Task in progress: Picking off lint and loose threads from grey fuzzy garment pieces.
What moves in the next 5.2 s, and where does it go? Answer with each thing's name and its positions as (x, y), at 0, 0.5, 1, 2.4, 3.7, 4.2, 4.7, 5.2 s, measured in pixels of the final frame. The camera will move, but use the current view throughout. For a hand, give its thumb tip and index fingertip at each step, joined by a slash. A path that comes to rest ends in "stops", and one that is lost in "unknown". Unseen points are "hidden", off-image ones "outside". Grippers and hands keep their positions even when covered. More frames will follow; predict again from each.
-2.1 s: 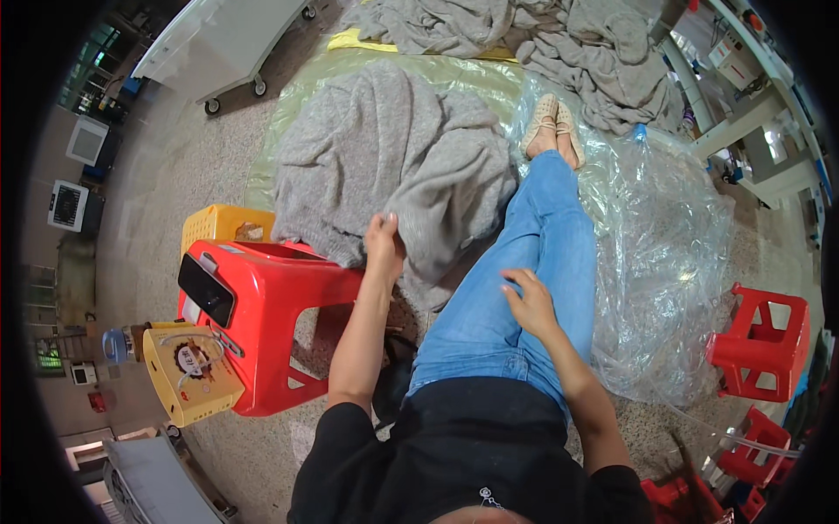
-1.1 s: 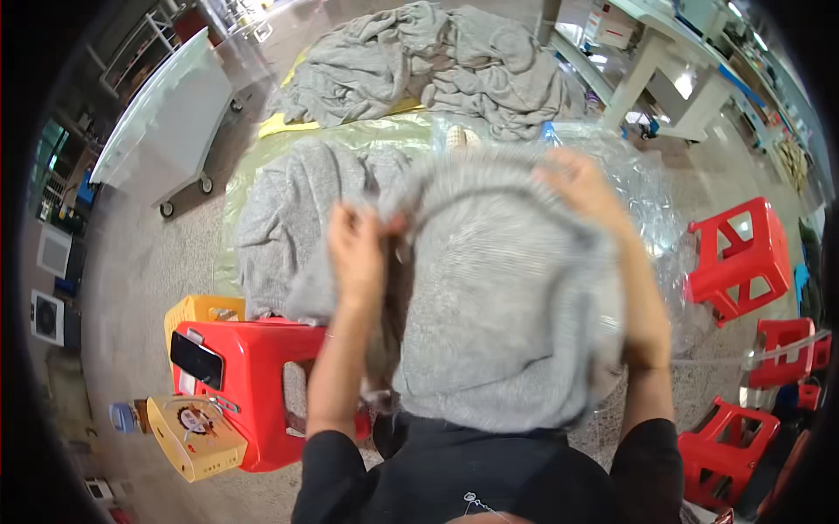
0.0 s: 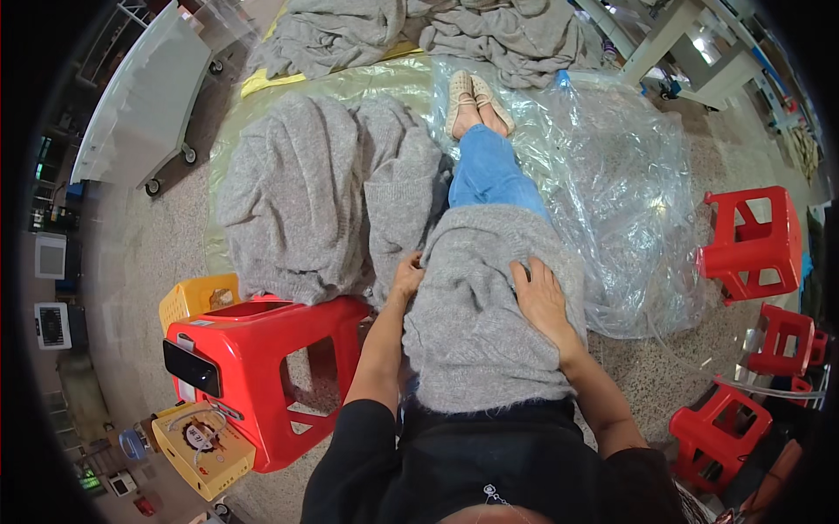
grey fuzzy knit garment: (485, 308) (489, 306) (542, 302) (519, 321) (499, 312) (493, 313) (515, 331) (494, 332)
left hand: (425, 264)/(421, 253) (407, 227)/(407, 222) (461, 303)/(463, 293) (469, 321)/(474, 316) (475, 344)/(475, 333) (461, 321)/(473, 307) (495, 336)/(498, 330) (461, 289)/(472, 288)
right hand: (523, 283)/(517, 266) (535, 270)/(538, 256) (455, 366)/(449, 351) (508, 345)/(507, 344) (497, 350)/(493, 338) (515, 318)/(509, 305) (618, 290)/(615, 263) (490, 309)/(486, 306)

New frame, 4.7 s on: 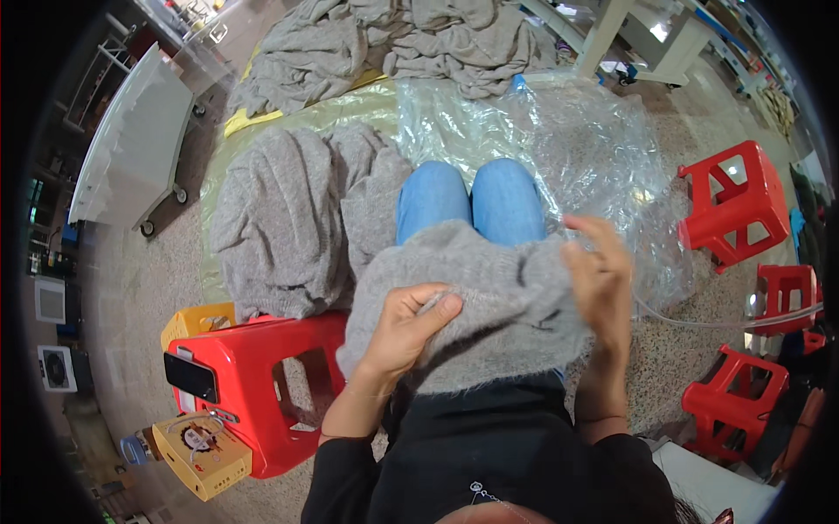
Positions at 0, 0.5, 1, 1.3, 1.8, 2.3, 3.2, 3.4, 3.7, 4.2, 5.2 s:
grey fuzzy knit garment: (475, 301) (462, 311) (464, 312) (463, 310) (467, 300) (471, 294) (479, 288) (472, 306) (475, 310) (459, 301) (457, 294)
left hand: (454, 306)/(460, 304) (425, 273)/(435, 272) (451, 298)/(452, 279) (447, 290)/(446, 272) (445, 291)/(444, 279) (441, 290)/(439, 279) (423, 276)/(428, 270) (400, 279)/(403, 273) (389, 282)/(403, 274) (439, 291)/(441, 292) (445, 306)/(438, 302)
right hand: (573, 249)/(566, 224) (454, 289)/(452, 288) (467, 269)/(473, 275) (463, 272)/(469, 278) (452, 278)/(456, 276) (453, 294)/(457, 282) (451, 304)/(454, 299) (509, 285)/(505, 271) (556, 293)/(539, 266) (484, 320)/(474, 305) (469, 322)/(460, 307)

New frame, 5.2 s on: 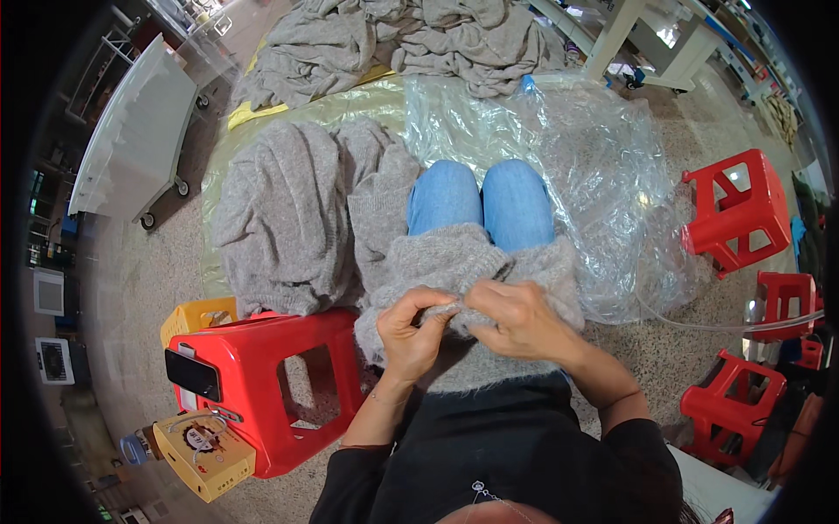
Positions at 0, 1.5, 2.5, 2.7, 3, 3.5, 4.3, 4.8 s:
grey fuzzy knit garment: (469, 295) (470, 311) (478, 311) (485, 305) (486, 306) (488, 288) (507, 284) (475, 289)
left hand: (456, 307)/(450, 303) (462, 304)/(458, 297) (402, 274)/(402, 266) (389, 284)/(393, 277) (412, 277)/(423, 272) (459, 290)/(457, 281) (434, 302)/(440, 297) (452, 301)/(459, 289)
right hand: (480, 323)/(472, 308) (466, 278)/(473, 273) (506, 294)/(499, 274) (554, 280)/(545, 258) (551, 290)/(540, 266) (494, 303)/(484, 289) (462, 315)/(464, 301) (475, 312)/(476, 298)

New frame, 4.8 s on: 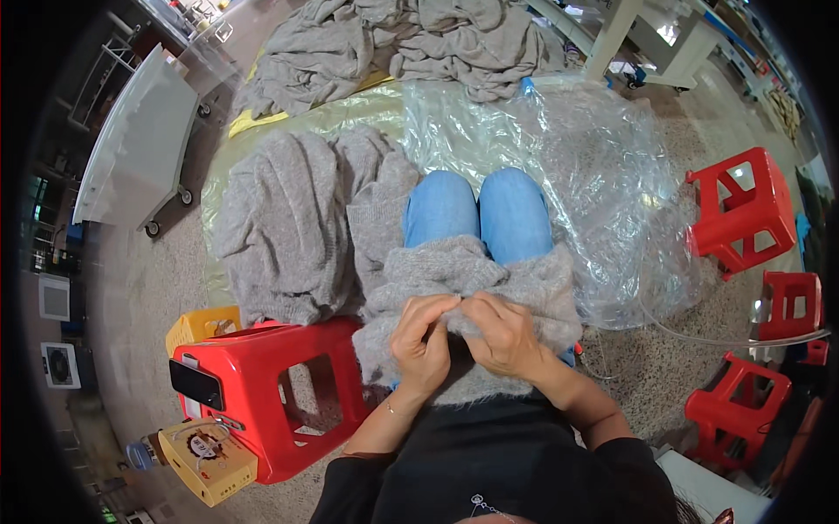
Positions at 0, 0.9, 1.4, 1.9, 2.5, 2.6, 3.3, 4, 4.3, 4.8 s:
left hand: (447, 314)/(453, 302) (477, 297)/(488, 288) (471, 310)/(467, 293) (454, 282)/(461, 272) (467, 290)/(461, 276) (464, 289)/(458, 276) (450, 288)/(450, 276) (396, 282)/(410, 270) (394, 282)/(404, 278) (456, 297)/(459, 296)
right hand: (471, 324)/(470, 311) (566, 270)/(545, 247) (484, 274)/(486, 281) (480, 273)/(485, 282) (472, 274)/(477, 276) (471, 277)/(476, 277) (458, 299)/(464, 296) (534, 316)/(540, 285) (532, 301)/(531, 279) (498, 323)/(491, 313)

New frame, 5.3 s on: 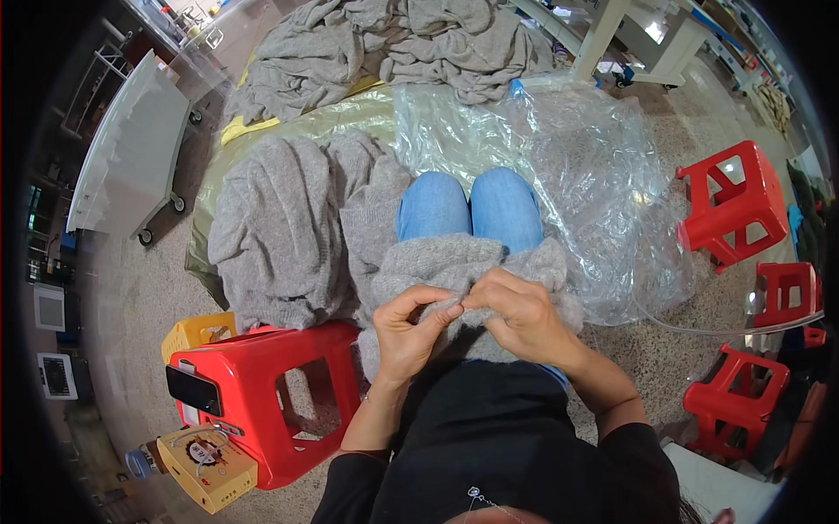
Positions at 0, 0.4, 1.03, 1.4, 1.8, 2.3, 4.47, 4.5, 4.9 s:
grey fuzzy knit garment: (468, 288) (467, 286) (469, 286) (529, 278) (727, 341) (582, 137) hidden hidden hidden
grey fuzzy knit garment: (371, 217) (371, 217) (371, 217) (371, 217) (371, 217) (371, 217) (389, 224) (379, 221) (271, 138)
left hand: (458, 308)/(450, 296) (451, 310)/(447, 304) (451, 298)/(451, 287) (454, 320)/(450, 291) (462, 299)/(462, 268) (421, 289)/(418, 270) (354, 231)/(358, 226) (341, 217)/(347, 211) (102, 74)/(116, 53)
right hand: (492, 311)/(472, 300) (485, 320)/(471, 310) (482, 310)/(470, 285) (642, 240)/(642, 216) (667, 257)/(659, 220) outside (462, 241)/(468, 207) (447, 249)/(453, 209) (397, 159)/(388, 128)

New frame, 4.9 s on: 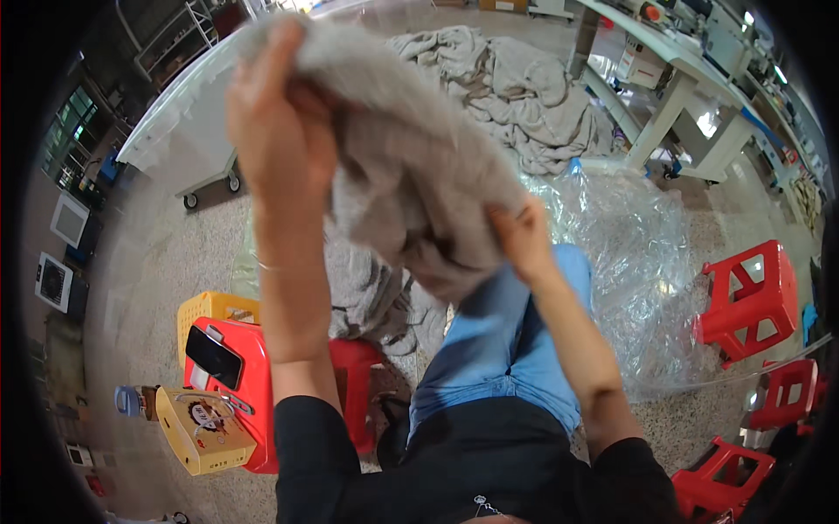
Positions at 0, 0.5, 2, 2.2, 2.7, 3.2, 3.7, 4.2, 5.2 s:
grey fuzzy knit garment: (413, 164) (579, 304) (542, 328) (498, 350) (515, 328) (507, 330) (512, 326) stops
left hand: (288, 30)/(302, 19) (459, 163)/(445, 160) (611, 313)/(608, 305) (599, 308)/(593, 298) (500, 335)/(506, 324) (486, 325)/(485, 318) (483, 330)/(485, 321) (483, 343)/(487, 333) (485, 347)/(502, 331)
right hand: (489, 213)/(488, 185) (629, 135)/(615, 126) (535, 389)/(512, 382) (541, 383)/(525, 366) (523, 342)/(518, 327) (500, 348)/(499, 333) (508, 346)/(504, 338) (503, 348)/(501, 338) (509, 347)/(511, 334)

